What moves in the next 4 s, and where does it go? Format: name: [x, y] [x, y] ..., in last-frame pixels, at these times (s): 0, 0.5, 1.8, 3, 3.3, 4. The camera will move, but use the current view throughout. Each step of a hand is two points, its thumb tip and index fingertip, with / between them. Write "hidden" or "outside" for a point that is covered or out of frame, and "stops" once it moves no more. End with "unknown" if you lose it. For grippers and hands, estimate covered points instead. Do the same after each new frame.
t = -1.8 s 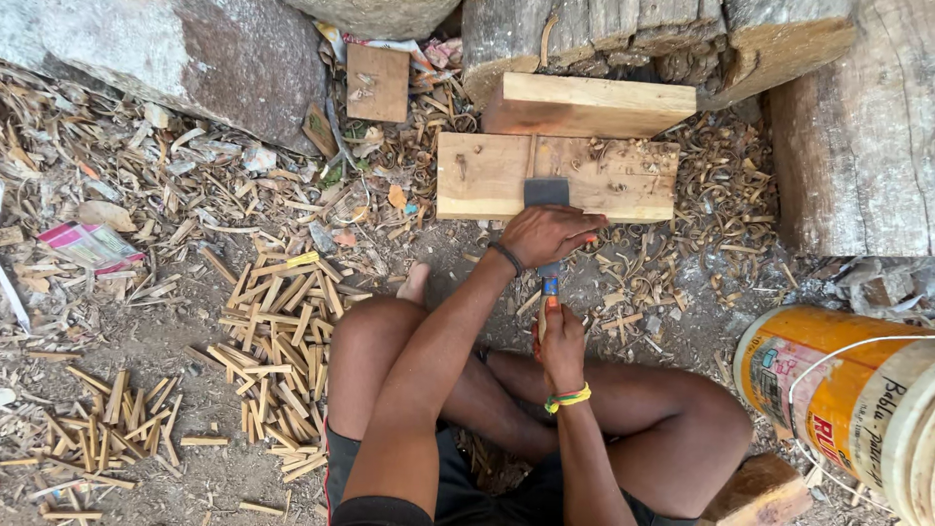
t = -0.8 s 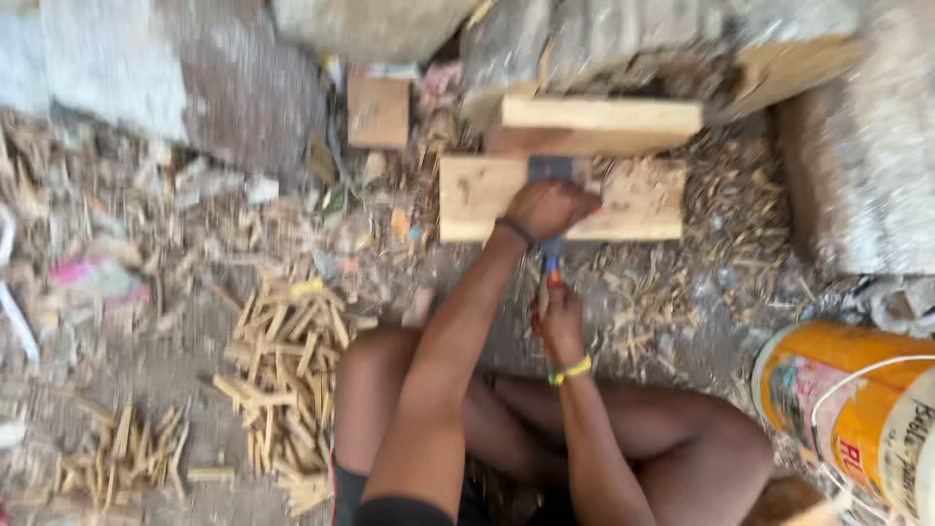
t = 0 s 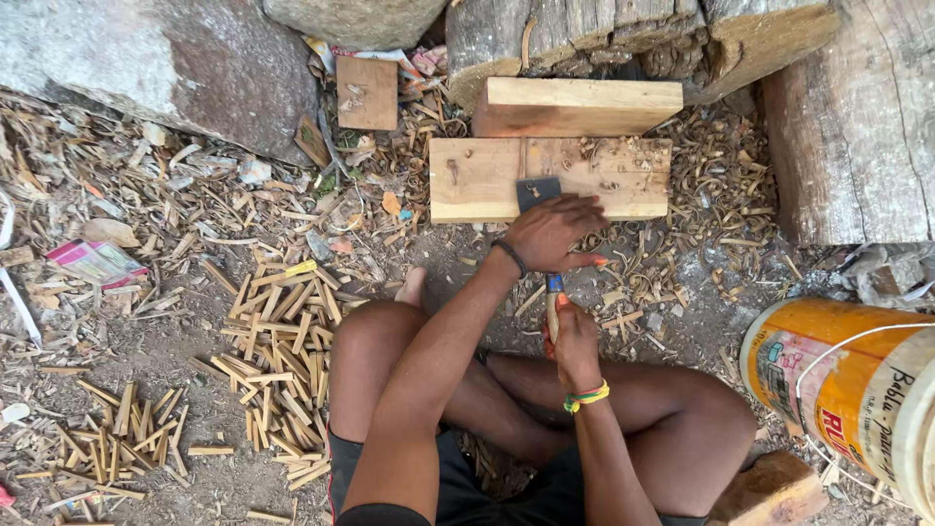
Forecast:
wide-bladed chisel with wooden handle: [552, 269] [553, 242] [646, 296] [560, 287] stops
short wooden stick: [522, 158] hidden [464, 240] hidden hidden hidden
short wooden stick: hidden hidden hidden [210, 430] [206, 426] [224, 411]
left hand: [602, 262]/[604, 222] [602, 237]/[612, 184] [486, 229]/[475, 216] [230, 452]/[219, 452] [230, 429]/[219, 422] [229, 413]/[222, 410]
right hand: [565, 299]/[548, 318] [558, 275]/[541, 301] [650, 334]/[620, 343] [570, 315]/[553, 331] stops

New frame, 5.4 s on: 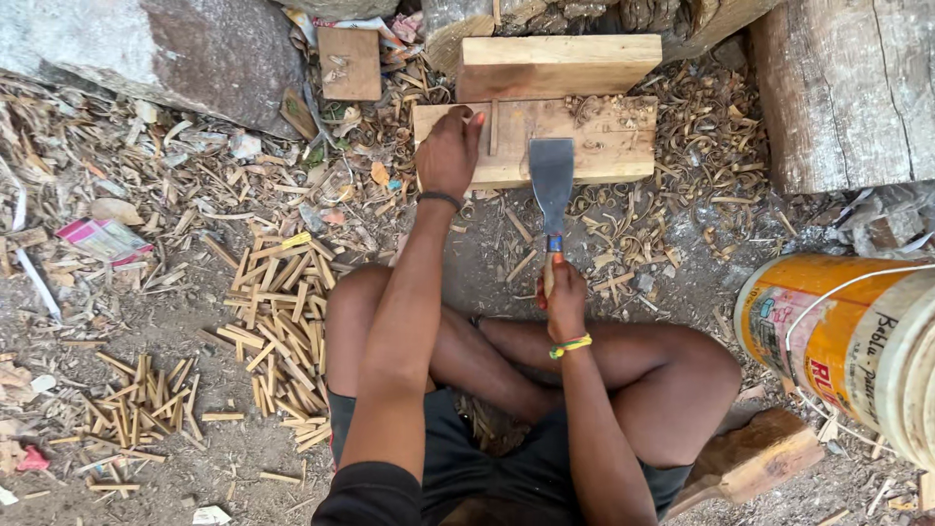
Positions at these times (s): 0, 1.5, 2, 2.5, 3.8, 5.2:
wide-bladed chisel with wooden handle: [554, 219] [512, 212] [514, 215] [534, 239] [526, 245] [520, 218]
left hand: [480, 113]/[468, 113] [554, 179]/[569, 156] [555, 163]/[566, 137] [582, 237]/[571, 223] [570, 228]/[558, 222] [565, 172]/[558, 179]
right hand: [559, 258]/[544, 271] [517, 253]/[504, 270] [526, 236]/[506, 261] [550, 272]/[530, 288] [543, 278]/[526, 296] [524, 241]/[512, 264]

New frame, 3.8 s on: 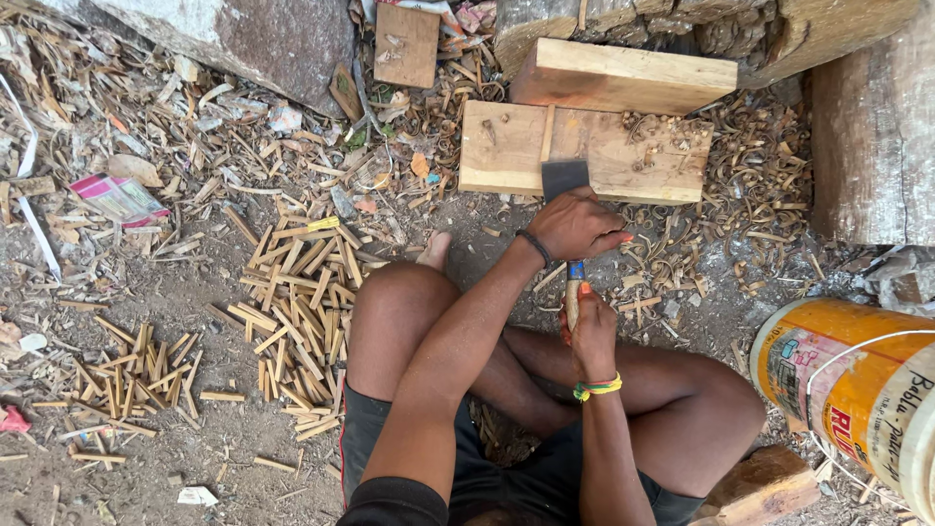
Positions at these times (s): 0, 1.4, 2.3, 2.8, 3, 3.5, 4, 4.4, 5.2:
wide-bladed chisel with wooden handle: [574, 251] [570, 221] [573, 239] [570, 228] [569, 205] [567, 193] [645, 244] [599, 242] [594, 246]
short wooden stick: [548, 133] [548, 133] [548, 133] [548, 133] [548, 133] [550, 122] [553, 110] stops
left hand: [627, 242]/[613, 233] [626, 179]/[615, 184] [634, 229]/[617, 226] [626, 208]/[611, 204] [624, 188]/[608, 184] [621, 165]/[616, 164] [556, 157]/[548, 112] [556, 161]/[551, 131] [606, 205]/[602, 145]
right hand: [587, 288]/[565, 303] [572, 246]/[554, 268] [583, 276]/[559, 295] [576, 263]/[556, 279] [576, 242]/[555, 258] [577, 218]/[557, 246] [635, 284]/[614, 290] [593, 275]/[578, 288] [597, 282]/[576, 296]

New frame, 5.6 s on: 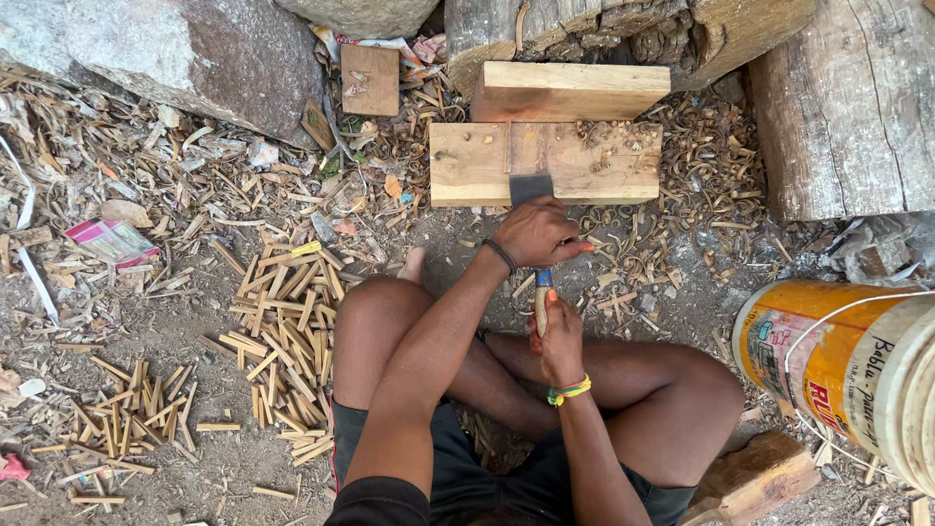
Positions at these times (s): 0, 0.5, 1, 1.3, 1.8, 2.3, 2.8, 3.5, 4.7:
wide-bladed chisel with wooden handle: [541, 260] [538, 257] [526, 260] [527, 241] [530, 198] [581, 231] [547, 249] [541, 256] [533, 256]
left hand: [588, 253]/[565, 242] [584, 244]/[558, 240] [573, 232]/[552, 233] [572, 214]/[556, 216] [582, 163]/[563, 166] [632, 244]/[607, 236] [594, 244]/[574, 243] [587, 255]/[570, 247] [577, 228]/[577, 216]
right hand: [555, 293]/[537, 311] [551, 292]/[534, 310] [535, 293]/[521, 312] [532, 272]/[517, 292] [540, 228]/[520, 249] [595, 266]/[568, 285] [558, 284]/[541, 298] [554, 289]/[535, 304] [548, 293]/[531, 306]

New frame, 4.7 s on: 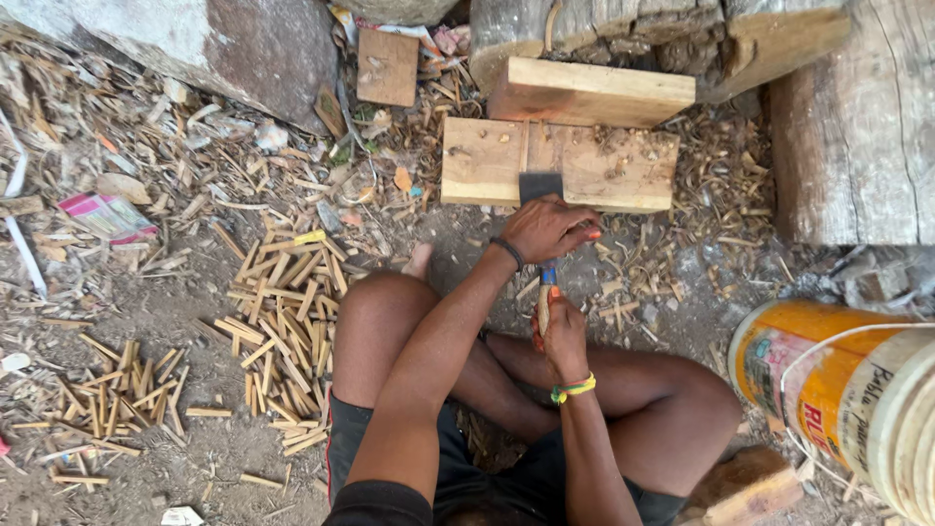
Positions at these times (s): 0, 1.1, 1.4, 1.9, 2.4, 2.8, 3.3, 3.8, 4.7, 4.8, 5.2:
wide-bladed chisel with wooden handle: [546, 260] [541, 223] [565, 226] [559, 254] [558, 254] [556, 254] [557, 252] [552, 252] [542, 216] [541, 218] [539, 197]
left hand: [594, 235]/[594, 223] [595, 190]/[590, 192] [626, 214]/[610, 212] [602, 241]/[590, 234] [604, 233]/[590, 233] [602, 232]/[583, 232] [602, 230]/[589, 229] [597, 225]/[579, 224] [589, 197]/[568, 193] [583, 199]/[565, 196] [595, 185]/[575, 179]
right hand: [558, 297]/[539, 310] [548, 248]/[527, 273] [581, 253]/[552, 271] [578, 287]/[555, 306] [577, 285]/[556, 306] [574, 284]/[552, 305] [575, 285]/[553, 305] [569, 285]/[548, 304] [547, 244]/[528, 266] [548, 242]/[528, 266] [535, 226]/[513, 249]

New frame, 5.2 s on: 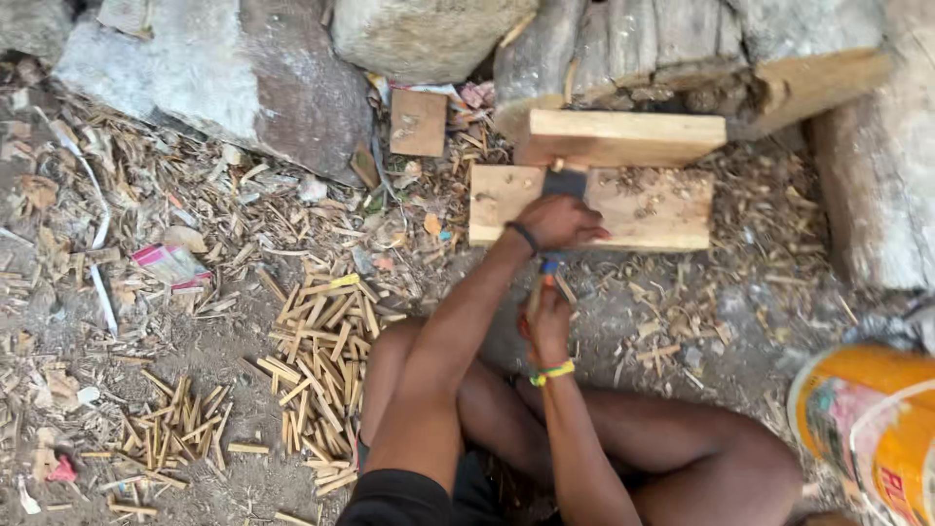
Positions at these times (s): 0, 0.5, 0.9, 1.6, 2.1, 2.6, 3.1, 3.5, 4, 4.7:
wide-bladed chisel with wooden handle: [552, 248] [563, 246] [578, 255] [643, 304] [613, 311] [562, 311] [554, 310] [556, 305] [560, 302] [562, 277]
left hand: [607, 237]/[588, 232] [544, 234]/[538, 215] [549, 233]/[544, 195] [544, 229]/[534, 205] [583, 249]/[573, 191] [611, 310]/[617, 271] [606, 292]/[620, 238] [603, 275]/[618, 237] [601, 267]/[619, 245] [604, 253]/[618, 228]
right hand: [550, 277]/[528, 300] [576, 276]/[546, 290] [591, 288]/[563, 300] [636, 336]/[621, 349] [614, 347]/[595, 356] [576, 345]/[556, 364] [563, 340]/[546, 359] [565, 341]/[548, 354] [567, 329]/[550, 349] [563, 301]/[543, 318]

